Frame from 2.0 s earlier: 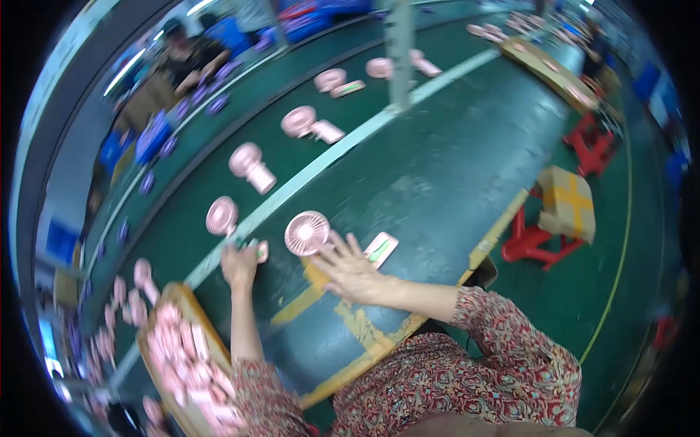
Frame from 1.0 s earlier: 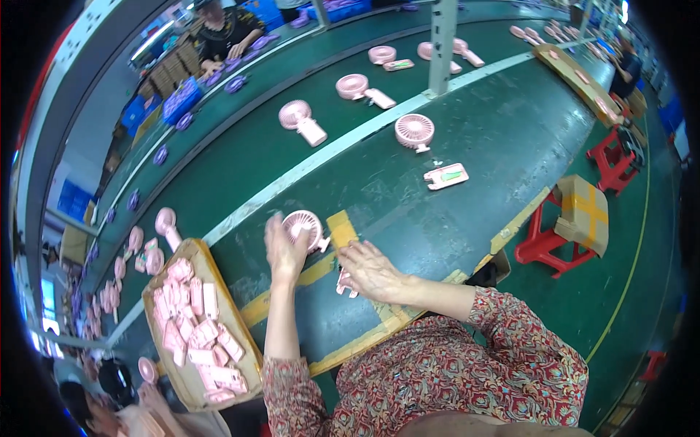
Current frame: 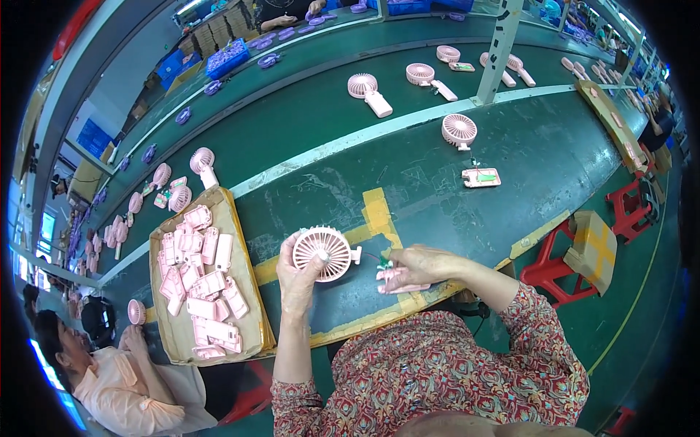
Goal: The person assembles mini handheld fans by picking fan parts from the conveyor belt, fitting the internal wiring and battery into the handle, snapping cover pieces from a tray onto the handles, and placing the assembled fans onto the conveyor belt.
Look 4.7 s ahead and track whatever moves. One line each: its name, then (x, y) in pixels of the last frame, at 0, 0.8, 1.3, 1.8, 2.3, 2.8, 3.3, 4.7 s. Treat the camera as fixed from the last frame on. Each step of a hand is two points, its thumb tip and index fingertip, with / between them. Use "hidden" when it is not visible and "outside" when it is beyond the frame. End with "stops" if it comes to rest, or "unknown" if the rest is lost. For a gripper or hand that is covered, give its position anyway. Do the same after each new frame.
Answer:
pink mini fan with wired handle: (323, 255) (329, 268) (343, 268) (356, 265) (356, 265) (361, 246) (361, 240) (359, 240)
left hand: (327, 255)/(305, 234) (325, 264)/(315, 237) (346, 262)/(336, 241) (358, 257)/(348, 234) (359, 259)/(344, 236) (375, 272)/(364, 248) (380, 272)/(379, 261) (366, 280)/(366, 272)
right hand: (388, 292)/(396, 270) (392, 251)/(388, 267) (407, 233)/(401, 235) (386, 303)/(382, 302) (380, 294)/(380, 297) (383, 275)/(381, 280) (388, 268)/(382, 275) (385, 263)/(374, 268)

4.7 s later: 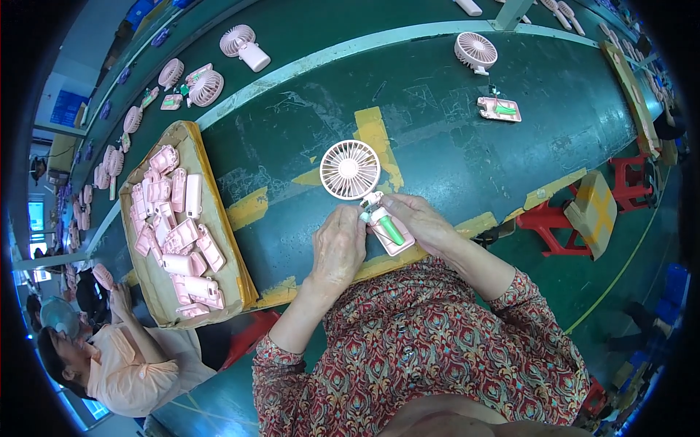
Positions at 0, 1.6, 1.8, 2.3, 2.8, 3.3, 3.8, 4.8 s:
pink mini fan with wired handle: (351, 172) (357, 164) (357, 165) (360, 162) (359, 162) (363, 159) (363, 159) hidden
pink handle cover: hidden hidden hidden (194, 239) (317, 192) stops
left hand: (360, 221)/(360, 212) (226, 234)/(214, 224) (224, 249)/(214, 246) (203, 257)/(188, 242) (310, 203)/(302, 191) (330, 200)/(306, 178) stops
right hand: (383, 200)/(369, 205) (381, 196)/(371, 200) (380, 199)/(370, 200) (383, 193)/(373, 198) (382, 192)/(372, 197) (389, 185)/(378, 189) (387, 186)/(378, 190) unknown

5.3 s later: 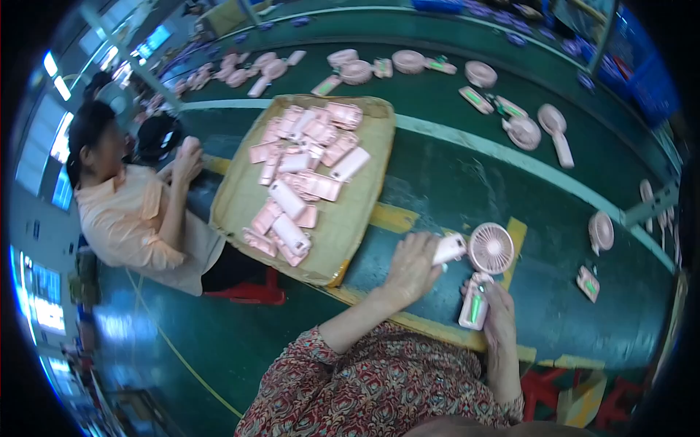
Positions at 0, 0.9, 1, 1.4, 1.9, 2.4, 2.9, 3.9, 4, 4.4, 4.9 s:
pink mini fan with wired handle: (491, 249) (497, 236) (498, 236) (501, 236) (499, 235) (494, 236) (495, 238) (516, 245) (520, 247) (516, 253) (508, 236)
pink handle cover: (448, 249) (456, 279) (456, 280) (459, 283) (459, 285) (457, 286) (454, 286) (468, 290) (470, 293) (467, 298) (463, 266)
left hand: (438, 268)/(437, 238) (460, 297)/(453, 262) (460, 298)/(454, 262) (465, 301)/(456, 264) (465, 303)/(456, 268) (458, 305)/(454, 269) (454, 306)/(453, 270) (472, 301)/(457, 300) (472, 307)/(461, 300) (468, 311)/(460, 306) (467, 274)/(471, 275)
right hand: (489, 282)/(477, 277) (481, 275)/(470, 266) (481, 275)/(470, 265) (476, 288)/(468, 262) (478, 288)/(467, 261) (470, 294)/(465, 262) (467, 295)/(467, 262) (489, 282)/(482, 264) (491, 285)/(484, 266) (485, 288)/(480, 271) (485, 271)/(466, 266)

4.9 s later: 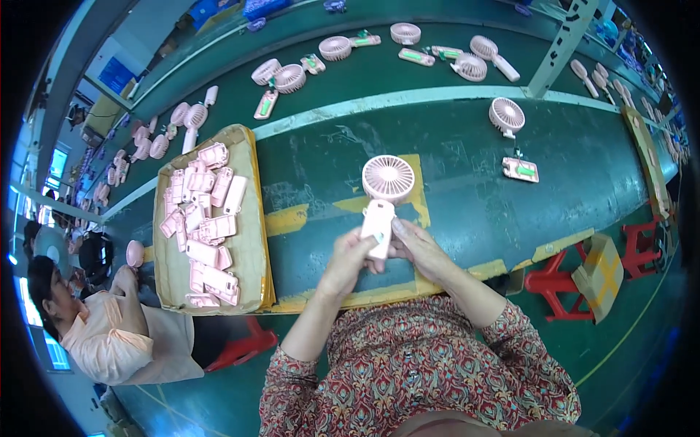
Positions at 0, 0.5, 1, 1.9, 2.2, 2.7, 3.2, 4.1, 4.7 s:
pink mini fan with wired handle: (387, 180) (250, 79) (297, 68) stops
pink handle cover: (377, 228) (237, 99) (300, 90) stops
pink mini fan with wired handle: (266, 72) (266, 72) (266, 72) (448, 106) (495, 134) stops
pink mini fan with wired handle: (289, 79) (289, 79) (289, 79) (289, 79) (289, 79) (410, 90) (345, 226) (284, 222) (294, 223)
left hand: (376, 235)/(385, 233) (246, 115)/(238, 113) (311, 89)/(282, 72) (454, 135)/(456, 112) (401, 75)/(369, 46) (414, 120)/(392, 83) (347, 250)/(328, 200) (285, 221)/(273, 200) (286, 226)/(280, 201)
right hand: (396, 222)/(380, 227) (380, 247)/(370, 246) (377, 241)/(363, 252) (374, 240)/(360, 249) (368, 237)/(354, 250) (369, 250)/(355, 260) (397, 188)/(387, 176) (371, 243)/(372, 225) (384, 244)/(365, 262)

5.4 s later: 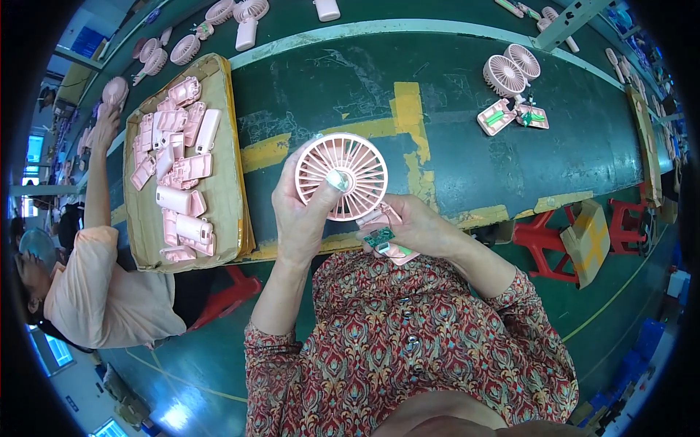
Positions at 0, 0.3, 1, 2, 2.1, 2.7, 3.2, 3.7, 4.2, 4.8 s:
pink mini fan with wired handle: (341, 177) (342, 168) (351, 142) (356, 133) (358, 136) (355, 138) stops
left hand: (337, 175)/(319, 144) (338, 165)/(327, 141) (376, 193)/(373, 174) (357, 185)/(355, 180) (358, 188)/(358, 183) (356, 190)/(356, 183) (358, 193)/(364, 179) (363, 204)/(372, 181) stops
right hand: (366, 225)/(358, 221) (373, 216)/(358, 211) (387, 182)/(374, 178) (392, 162)/(372, 174) (393, 163)/(372, 177) (385, 169)/(368, 179) (383, 172)/(368, 179) (377, 192)/(364, 183) stops

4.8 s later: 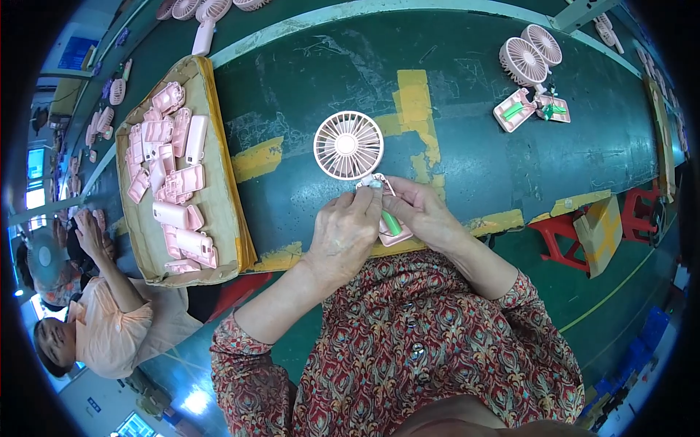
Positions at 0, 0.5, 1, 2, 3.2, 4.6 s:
pink mini fan with wired handle: (349, 146) (348, 146) (346, 144) (376, 130) (365, 129) (355, 137)
pink handle cover: hidden hidden hidden (190, 180) (312, 191) (369, 206)
left hand: (366, 220)/(374, 191) (362, 214)/(366, 200) (369, 193)/(371, 188) (180, 189)/(178, 173) (308, 215)/(311, 210) (372, 231)/(343, 194)
right hand: (382, 198)/(366, 186) (379, 198)/(365, 184) (379, 199)/(364, 184) (404, 174)/(387, 174) (387, 175)/(371, 175) (386, 207)/(359, 177)

